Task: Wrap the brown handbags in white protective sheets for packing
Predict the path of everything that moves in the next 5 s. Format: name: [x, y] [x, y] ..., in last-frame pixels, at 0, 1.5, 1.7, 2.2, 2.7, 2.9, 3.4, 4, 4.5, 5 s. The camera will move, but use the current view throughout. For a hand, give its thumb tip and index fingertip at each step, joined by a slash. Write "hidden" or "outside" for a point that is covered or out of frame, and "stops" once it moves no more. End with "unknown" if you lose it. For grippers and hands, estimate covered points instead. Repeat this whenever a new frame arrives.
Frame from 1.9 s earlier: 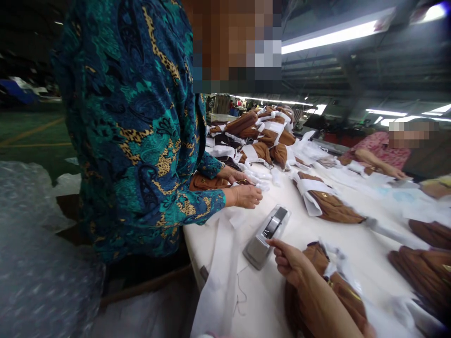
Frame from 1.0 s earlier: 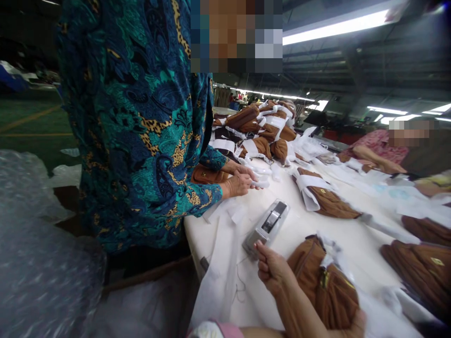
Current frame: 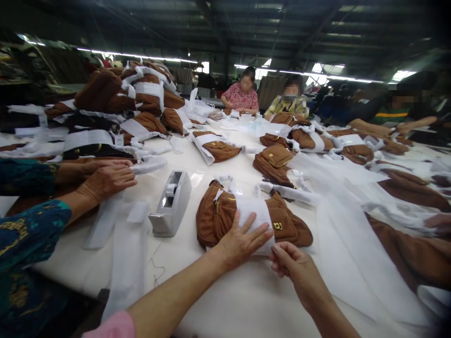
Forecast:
brown handbag wrapped in a white sheet: [251, 222] [253, 221] [253, 221] [256, 220] [257, 222] [257, 217] [262, 200] [260, 208] [263, 211] [256, 225]
left hand: [259, 247]/[271, 235] [262, 249]/[273, 240] [260, 247]/[273, 238] [258, 250]/[272, 238] [245, 248]/[256, 233] [243, 245]/[248, 227] [244, 216]/[251, 198] [255, 231]/[256, 208] [247, 229]/[253, 200] [240, 249]/[245, 249]
right hand: [274, 247]/[273, 255] [266, 255]/[274, 260] [269, 254]/[273, 256] [275, 255]/[272, 242] [272, 250]/[267, 239] [272, 241]/[266, 230] [270, 223]/[264, 210] [262, 228]/[254, 223] [259, 223]/[258, 205] [252, 244]/[248, 235]

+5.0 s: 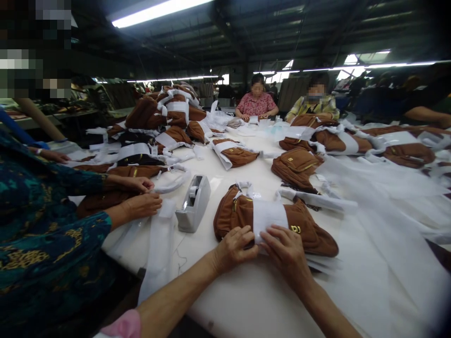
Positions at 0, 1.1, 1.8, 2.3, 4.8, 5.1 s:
brown handbag wrapped in a white sheet: [270, 225] [268, 222] [273, 214] [273, 208] hidden hidden
left hand: [254, 248]/[258, 248] [252, 240]/[255, 234] [257, 237]/[259, 221] [254, 224]/[259, 218] unknown
right hand: [265, 244]/[261, 234] [263, 247]/[257, 236] [270, 256]/[264, 244] [302, 224]/[300, 212] [185, 205]/[184, 204] [177, 221]/[178, 222]

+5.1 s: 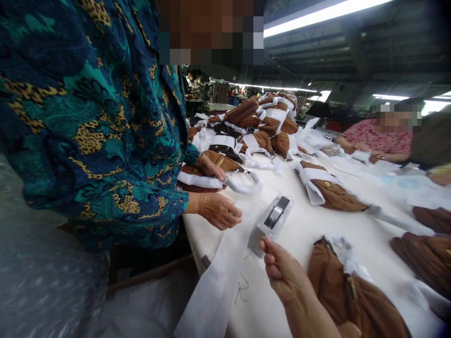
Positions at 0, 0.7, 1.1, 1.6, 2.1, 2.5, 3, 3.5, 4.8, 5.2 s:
right hand: [266, 238]/[267, 241] outside outside outside outside outside outside outside outside outside

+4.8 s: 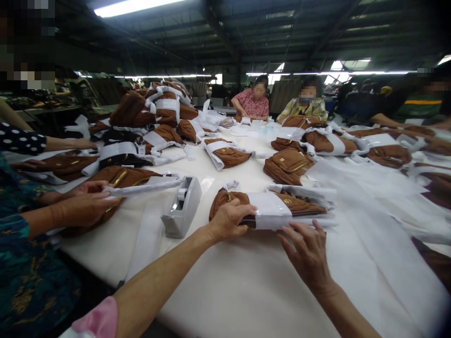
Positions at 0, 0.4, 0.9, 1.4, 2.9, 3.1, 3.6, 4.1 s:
brown handbag wrapped in a white sheet: [266, 210] [266, 210] [265, 215] [264, 240] [258, 227] [257, 221] [262, 229] [261, 238]
left hand: [244, 225]/[257, 215] [245, 227]/[257, 217] [245, 232]/[255, 222] [241, 268]/[248, 269] [278, 241]/[283, 229] [274, 238]/[278, 229] [278, 244]/[282, 220] [233, 198]/[227, 199]
right hand: [285, 238]/[284, 230] [284, 238]/[281, 235] [299, 274]/[294, 280] [317, 288]/[314, 256] [271, 209]/[264, 209] [239, 190]/[241, 198] [273, 184]/[269, 183] [290, 205]/[291, 201]

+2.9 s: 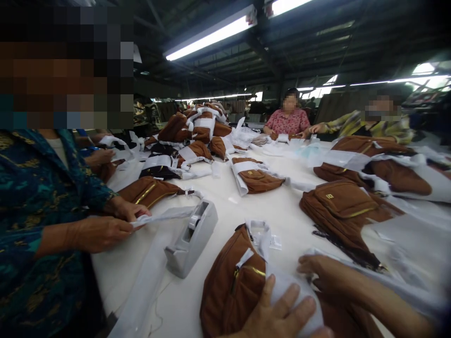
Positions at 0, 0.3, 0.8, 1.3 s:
brown handbag wrapped in a white sheet: [282, 300] [282, 290] [288, 314] [285, 323]
left hand: outside/[327, 335] outside/[317, 326] outside/[325, 324] [251, 242]/[243, 241]
right hand: [307, 275]/[296, 268] [261, 232]/[263, 242] [313, 236]/[307, 231] [342, 279]/[343, 271]

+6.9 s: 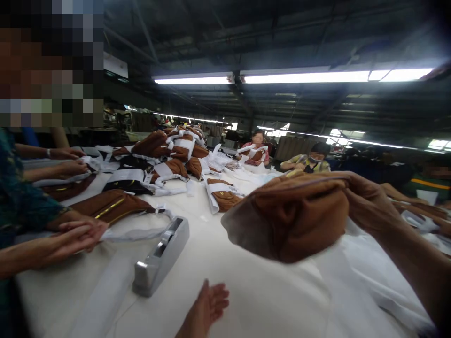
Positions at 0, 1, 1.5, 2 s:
brown handbag with gold logo: [289, 216] [259, 320] outside outside
right hand: [335, 190]/[324, 179] outside outside outside

